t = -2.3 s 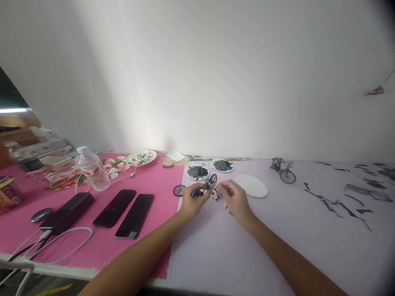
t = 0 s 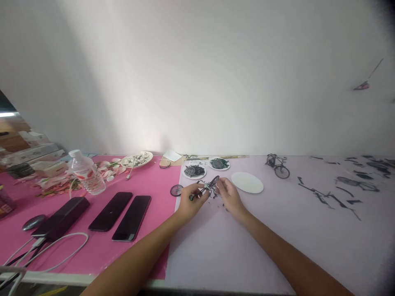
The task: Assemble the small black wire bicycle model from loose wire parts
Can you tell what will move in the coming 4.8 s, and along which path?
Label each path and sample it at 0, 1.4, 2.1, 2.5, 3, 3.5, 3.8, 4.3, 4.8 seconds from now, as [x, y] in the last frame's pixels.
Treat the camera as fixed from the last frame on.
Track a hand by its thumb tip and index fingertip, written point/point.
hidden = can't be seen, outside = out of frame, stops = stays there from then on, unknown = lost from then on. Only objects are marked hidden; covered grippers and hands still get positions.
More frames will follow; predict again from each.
right hand: [218, 180]/[215, 183] [216, 183]/[214, 192] stops

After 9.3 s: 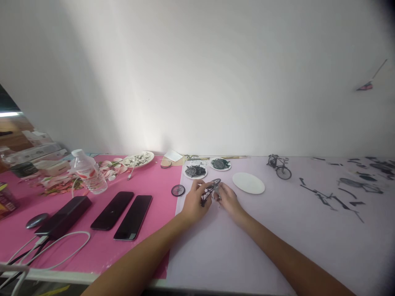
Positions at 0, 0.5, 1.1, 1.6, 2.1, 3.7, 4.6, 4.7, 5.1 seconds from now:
left hand: [210, 196]/[213, 183] [209, 201]/[216, 185] [210, 203]/[217, 185] [210, 203]/[216, 186] [210, 203]/[217, 186] [208, 205]/[218, 188] [207, 201]/[215, 184] stops

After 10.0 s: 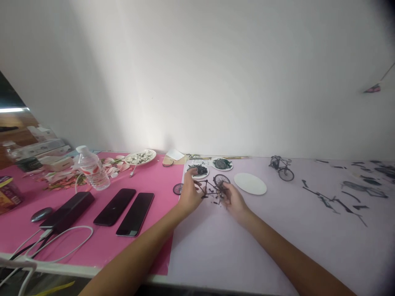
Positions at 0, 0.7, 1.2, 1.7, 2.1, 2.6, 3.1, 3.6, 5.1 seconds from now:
partly assembled black wire bicycle model: [211, 187] [208, 186] [208, 187] [205, 185] [197, 179] [197, 179] [199, 179] [201, 181] [209, 188]
left hand: [204, 187]/[198, 170] [213, 188]/[215, 186] [212, 186]/[212, 185] [211, 182]/[210, 183] [201, 175]/[197, 176] [201, 175]/[196, 175] [202, 176]/[197, 175] [205, 178]/[200, 176] [212, 188]/[215, 185]
right hand: [222, 183]/[224, 189] [217, 184]/[219, 191] [213, 186]/[217, 188] [217, 184]/[217, 184] [210, 193]/[210, 196] [209, 199]/[206, 201] [209, 198]/[208, 200] [210, 198]/[211, 204] [224, 184]/[221, 188]

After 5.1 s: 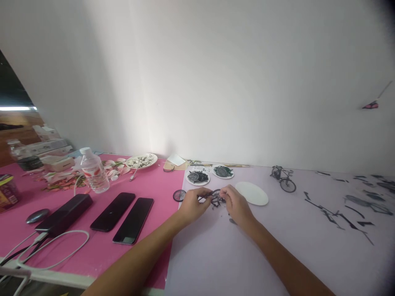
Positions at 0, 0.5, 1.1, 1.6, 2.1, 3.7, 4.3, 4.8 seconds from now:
left hand: [213, 197]/[216, 194] [214, 198]/[215, 194] [214, 198]/[214, 194] [214, 196]/[214, 195] [210, 191]/[208, 190] [213, 195]/[211, 193] stops
right hand: [225, 193]/[222, 197] [224, 193]/[221, 197] [223, 194]/[221, 197] [222, 194]/[221, 198] [221, 192]/[219, 195] [216, 196]/[216, 197] [215, 195]/[215, 194] [215, 194]/[214, 193]

